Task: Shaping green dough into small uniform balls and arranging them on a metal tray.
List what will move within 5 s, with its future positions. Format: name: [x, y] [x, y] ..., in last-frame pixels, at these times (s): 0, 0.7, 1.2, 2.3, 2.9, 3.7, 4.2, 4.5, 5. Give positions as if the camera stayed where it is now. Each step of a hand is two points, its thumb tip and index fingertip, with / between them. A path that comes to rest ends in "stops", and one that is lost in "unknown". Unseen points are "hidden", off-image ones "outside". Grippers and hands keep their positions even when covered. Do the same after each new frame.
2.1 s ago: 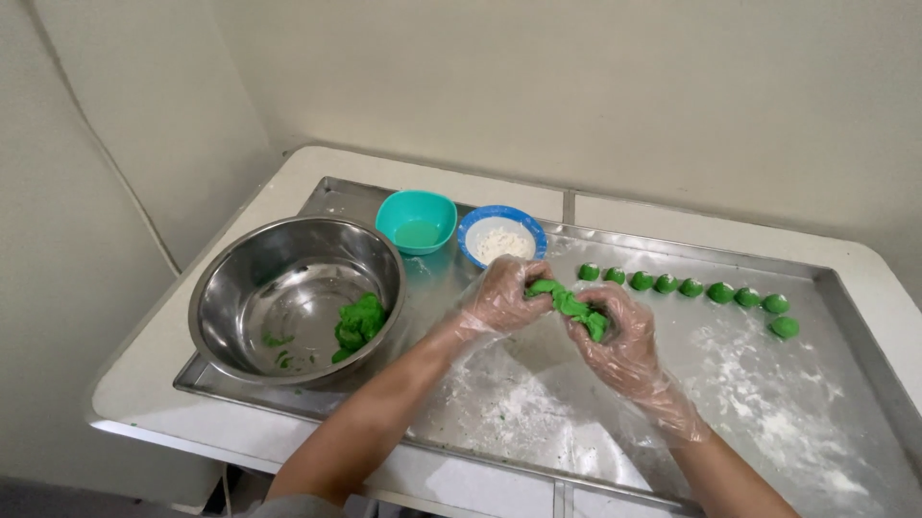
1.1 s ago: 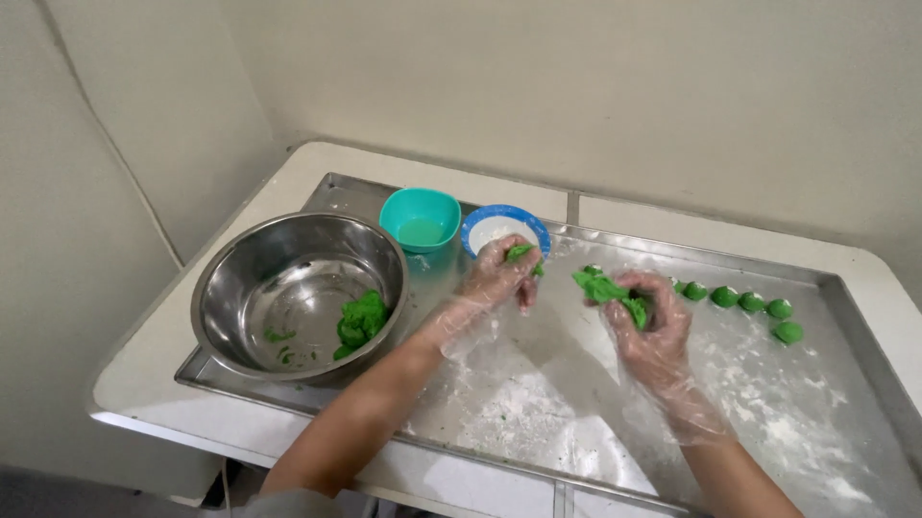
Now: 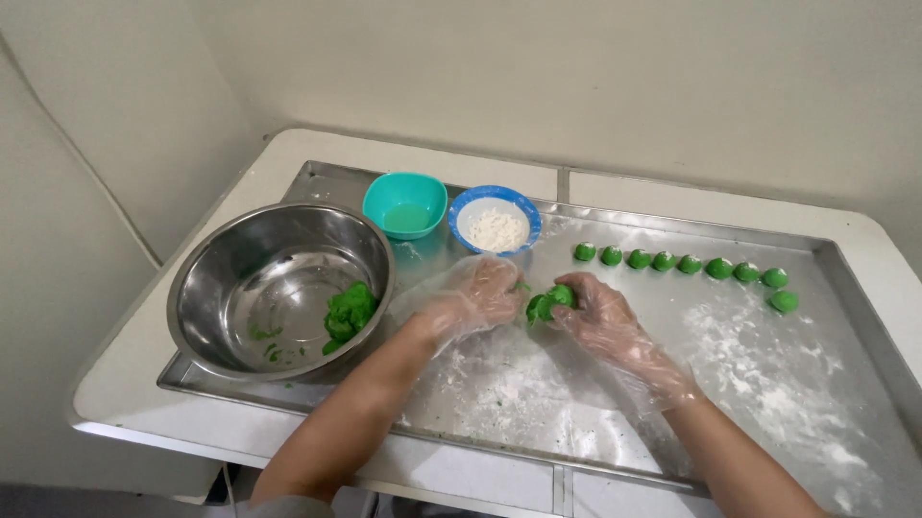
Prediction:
green dough lump: [552, 301] [562, 295] [571, 276] [563, 282] [564, 300] [550, 301] [542, 302] [562, 305] [539, 288]
small green dough piece: [521, 291] [526, 328] [526, 328] [526, 328] [526, 328] [533, 324] [541, 317] hidden hidden
left hand: [529, 287]/[531, 269] [546, 307]/[531, 302] [544, 283]/[540, 281] [547, 268]/[543, 282] [539, 253]/[531, 267] [519, 325]/[532, 305] [543, 319]/[545, 301] [571, 321]/[568, 287] [538, 298]/[539, 276]
right hand: [556, 311]/[558, 285] [569, 304]/[568, 283] [592, 278]/[601, 265] [596, 282]/[602, 269] [570, 309]/[570, 288] [561, 303]/[568, 286] [563, 308]/[563, 284] [565, 265]/[539, 284] [595, 260]/[589, 275]

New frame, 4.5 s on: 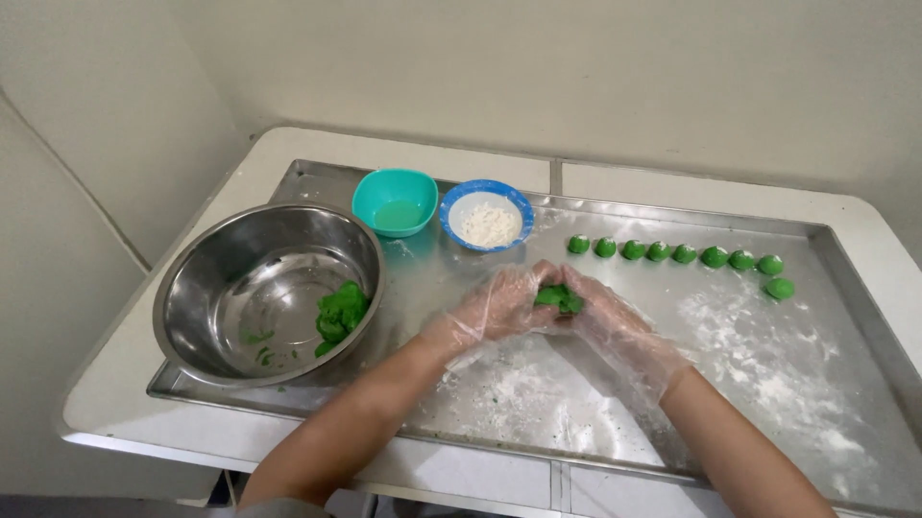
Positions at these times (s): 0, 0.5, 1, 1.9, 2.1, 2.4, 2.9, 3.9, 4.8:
green dough lump: [556, 299] [533, 282] [533, 289] [569, 286] [553, 276] [541, 276] [556, 286] [535, 289] [531, 291]
small green dough piece: hidden [600, 282] [617, 277] [641, 257] [646, 253] [608, 268] hidden hidden [612, 272]
left hand: [566, 315]/[562, 281] [532, 293]/[533, 271] [544, 302]/[540, 283] [576, 321]/[572, 288] [555, 301]/[555, 263] [544, 306]/[531, 256] [569, 313]/[557, 275] [533, 304]/[525, 274] [533, 302]/[515, 278]
right hand: [558, 260]/[532, 280] [589, 253]/[583, 268] [602, 255]/[606, 244] [653, 248]/[632, 246] [630, 242]/[614, 235] [581, 267]/[586, 253] [574, 268]/[579, 282] [610, 238]/[598, 279] [617, 232]/[607, 289]

